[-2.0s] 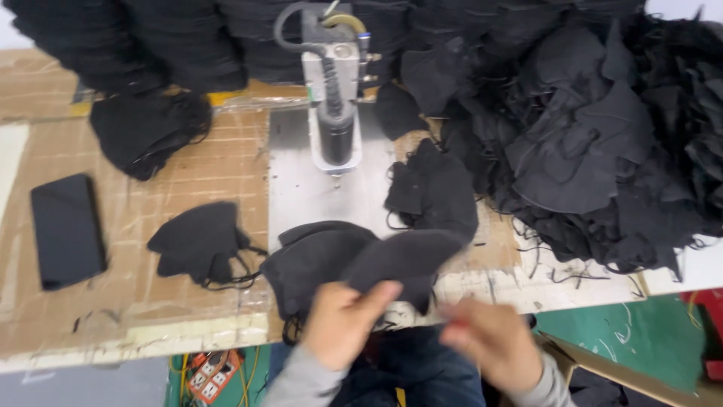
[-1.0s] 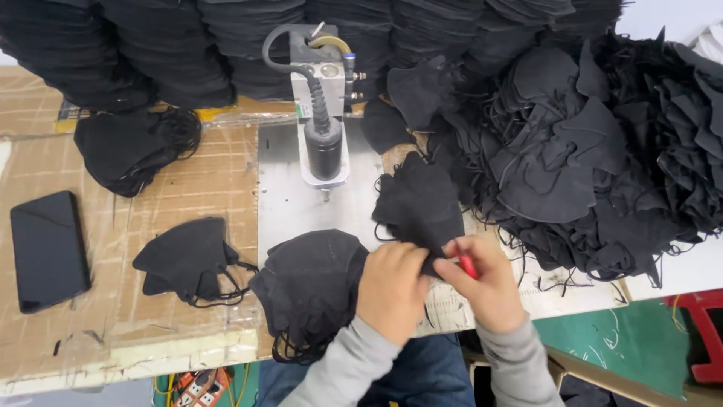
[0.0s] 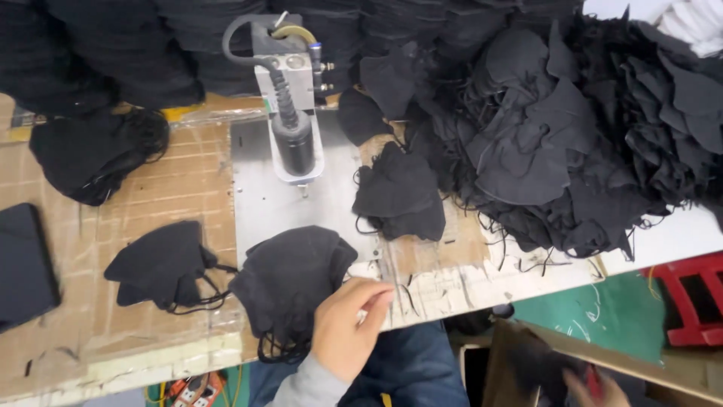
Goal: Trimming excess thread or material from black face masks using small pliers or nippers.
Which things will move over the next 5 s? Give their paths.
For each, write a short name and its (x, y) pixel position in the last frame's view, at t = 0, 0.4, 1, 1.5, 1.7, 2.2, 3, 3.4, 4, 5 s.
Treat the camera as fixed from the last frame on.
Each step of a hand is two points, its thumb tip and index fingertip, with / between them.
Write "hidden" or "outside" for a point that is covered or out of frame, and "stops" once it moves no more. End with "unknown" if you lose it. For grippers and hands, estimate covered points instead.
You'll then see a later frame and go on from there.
red-handled nippers: (593, 382) (451, 239) (512, 169) (462, 196) (482, 191) (519, 188) (650, 369) (485, 225) (625, 403) (524, 232)
small bunch of black masks: hidden hidden (452, 178) (430, 214) (428, 217) (428, 214) (428, 214) (428, 214) hidden hidden
black face mask: hidden hidden hidden hidden hidden hidden (435, 225) (436, 226) (571, 392) hidden
black face mask: hidden hidden hidden hidden hidden hidden hidden hidden (426, 208) (456, 235)
left hand: (391, 301)/(391, 291) (333, 285)/(322, 263) (329, 295)/(322, 273) (327, 298)/(317, 272) (326, 294)/(319, 272) (411, 282)/(416, 267) (367, 291)/(373, 282) (384, 291)/(386, 280) (425, 368)/(426, 358) (430, 267)/(436, 259)
right hand: (561, 343)/(586, 324) (451, 241)/(445, 216) (494, 171)/(493, 167) (453, 198)/(467, 194) (463, 196)/(468, 184) (491, 195)/(485, 186) (627, 361)/(643, 361) (464, 230)/(473, 231) (630, 382)/(634, 381) (500, 241)/(503, 242)

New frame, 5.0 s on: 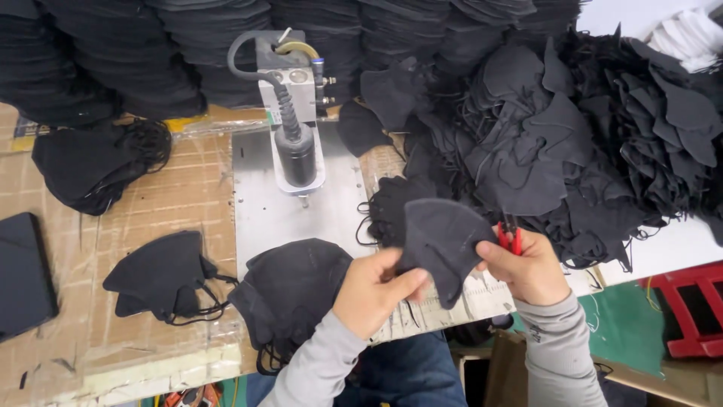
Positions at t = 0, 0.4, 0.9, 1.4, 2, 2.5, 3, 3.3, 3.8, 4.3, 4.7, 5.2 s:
red-handled nippers: (509, 237) (530, 252) (473, 337) (440, 331) (471, 344) (461, 334) (459, 337) (457, 341) (443, 232) (445, 270) (514, 250) (433, 226)
black face mask: (444, 243) (463, 261) (429, 258) (426, 263) (393, 267) (397, 270) (402, 279) (358, 281) (285, 300) (285, 300) (285, 300) hidden
black face mask: hidden hidden hidden hidden hidden hidden hidden (407, 212) (402, 217) (406, 243) (378, 269) (286, 299)
left hand: (420, 276)/(426, 268) (406, 306)/(401, 274) (407, 289)/(411, 269) (412, 300)/(416, 282) (378, 287)/(381, 256) (380, 292)/(388, 266) (379, 298)/(388, 269) (343, 310)/(342, 284) (262, 318)/(213, 302) (406, 300)/(403, 261) (361, 278)/(367, 282) (279, 308)/(211, 274)
right hand: (487, 247)/(489, 248) (507, 260)/(506, 252) (463, 348)/(459, 310) (432, 342)/(437, 305) (463, 356)/(462, 323) (457, 347)/(457, 307) (456, 348)/(453, 309) (454, 352)/(450, 329) (426, 240)/(444, 227) (426, 284)/(435, 286) (500, 253)/(491, 252) (412, 240)/(438, 223)

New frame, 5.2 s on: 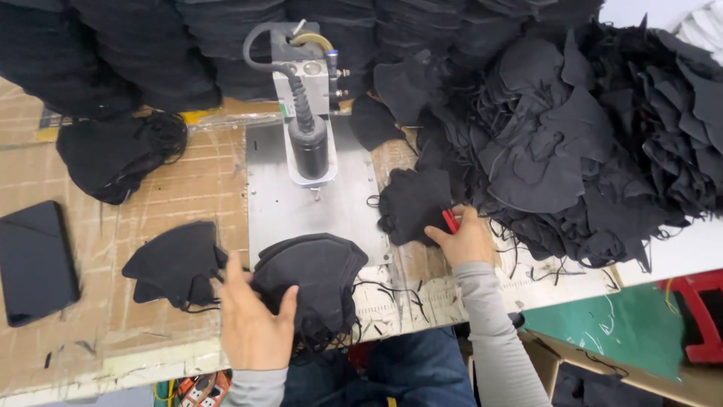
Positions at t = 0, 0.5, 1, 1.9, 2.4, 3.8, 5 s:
red-handled nippers: (450, 219) (469, 216) (477, 216) (499, 197) (498, 212) (537, 215) (422, 225)
small bunch of black masks: (416, 206) (426, 204) (418, 211) (436, 218) (452, 235) (474, 221) (452, 232)
black face mask: hidden hidden hidden (414, 217) (393, 203) (329, 271) hidden
left hand: (296, 292)/(232, 255) (307, 299)/(276, 271) (425, 259)/(432, 222) (410, 204)/(410, 190) (373, 199)/(375, 177) (315, 271)/(314, 249) (275, 276)/(227, 248)
right hand: (428, 233)/(455, 216) (455, 218)/(472, 216) (455, 225)/(465, 222) (472, 203)/(480, 183) (482, 214)/(493, 201) (510, 212)/(518, 225) (409, 232)/(438, 222)

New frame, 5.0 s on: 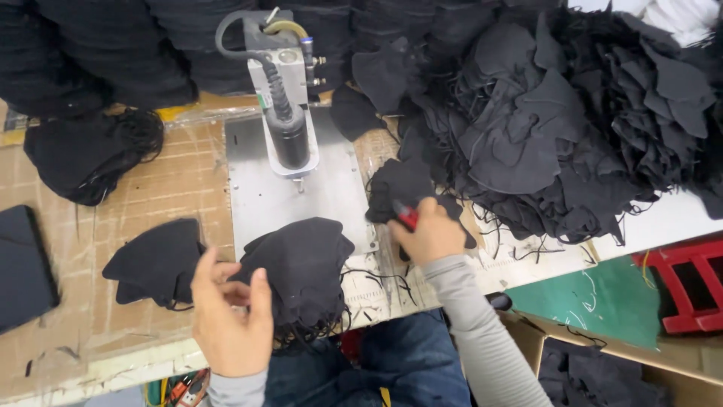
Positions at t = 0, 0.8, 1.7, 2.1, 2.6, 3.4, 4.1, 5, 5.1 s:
red-handled nippers: (407, 216) (431, 306) (468, 194) (501, 206) (457, 215) (426, 240) hidden (425, 237) (425, 237)
small bunch of black masks: (435, 220) (443, 226) (427, 209) (454, 246) (435, 278) hidden hidden hidden hidden
black face mask: hidden (379, 236) (300, 261) hidden hidden hidden hidden hidden hidden
stack of black masks: (296, 271) (296, 271) (296, 271) (296, 271) (296, 271) (303, 279) (331, 255) (333, 268) (319, 256)
left hand: (261, 272)/(210, 247) (341, 247)/(339, 214) (273, 276)/(263, 246) (339, 247)/(338, 223) (268, 251)/(274, 250) (309, 280)/(294, 245) (320, 305)/(271, 209) (329, 293)/(307, 254) (295, 277)/(259, 244)
right hand: (394, 223)/(421, 212) (407, 325)/(400, 329) (456, 207)/(461, 193) (479, 215)/(478, 212) (442, 226)/(439, 213) (426, 243)/(425, 229) (375, 273)/(361, 221) (351, 283)/(348, 219) (383, 216)/(379, 209)

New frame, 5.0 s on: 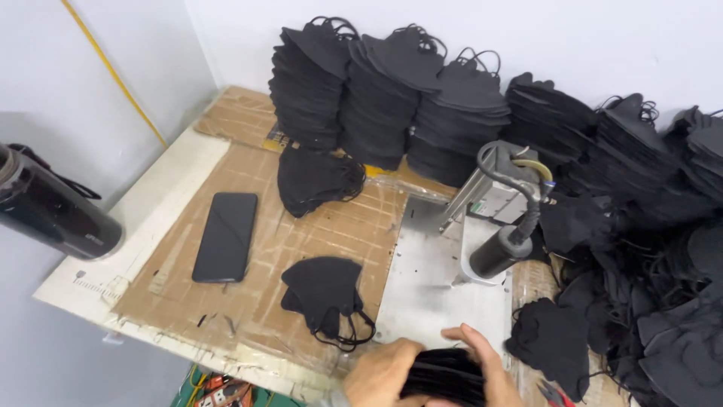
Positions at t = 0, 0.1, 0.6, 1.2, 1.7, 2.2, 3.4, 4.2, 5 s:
stack of black masks: (443, 378) (424, 351) (379, 191) (386, 193) stops
small bunch of black masks: (551, 341) (551, 341) (551, 341) (547, 330) (578, 343) (524, 336) (529, 351) stops
black face mask: hidden hidden hidden hidden hidden hidden (468, 345) (473, 378) (519, 396)
left hand: (424, 399)/(418, 346) (406, 366)/(389, 317) (382, 197)/(347, 206) (392, 327)/(391, 319) (523, 357)/(511, 304) (468, 312)/(480, 295) (441, 341)/(439, 310) (459, 381)/(466, 359) (476, 372)/(430, 280)
right hand: (439, 396)/(466, 330) (487, 336)/(482, 325) outside (520, 360)/(542, 342) (559, 385)/(558, 374) outside outside outside/(517, 404) (565, 406)/(565, 394)

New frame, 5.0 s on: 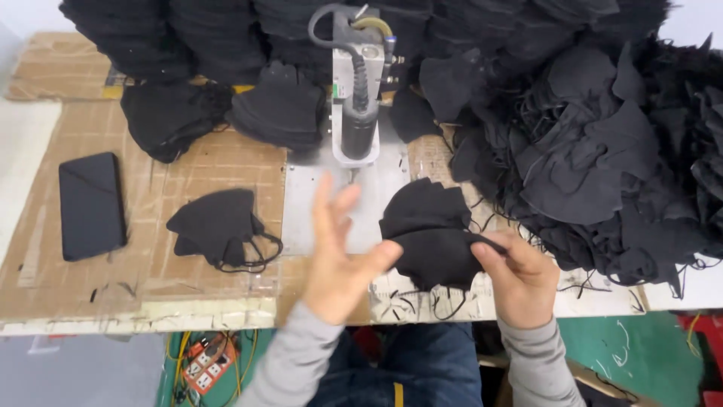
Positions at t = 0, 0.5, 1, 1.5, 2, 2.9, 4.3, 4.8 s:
black face mask: (441, 257) (460, 262) (478, 266) (463, 283) (653, 340) hidden hidden hidden
black face mask: hidden (433, 268) (447, 259) (450, 273) (429, 258) (362, 265) (333, 233) (333, 233)
black face mask: hidden hidden hidden hidden hidden (432, 219) (489, 265) (381, 273)
left hand: (388, 246)/(329, 178) (410, 297)/(416, 295) (394, 296)/(395, 280) (426, 270)/(439, 275) (380, 261)/(398, 285) (324, 276)/(321, 267) (387, 347)/(384, 298) (343, 290)/(339, 257)
right hand: (477, 251)/(476, 241) (502, 261)/(503, 249) (521, 269)/(522, 260) (502, 267)/(502, 255) (569, 275)/(565, 262) (399, 336)/(391, 337) (444, 233)/(429, 234) (415, 241)/(410, 245)

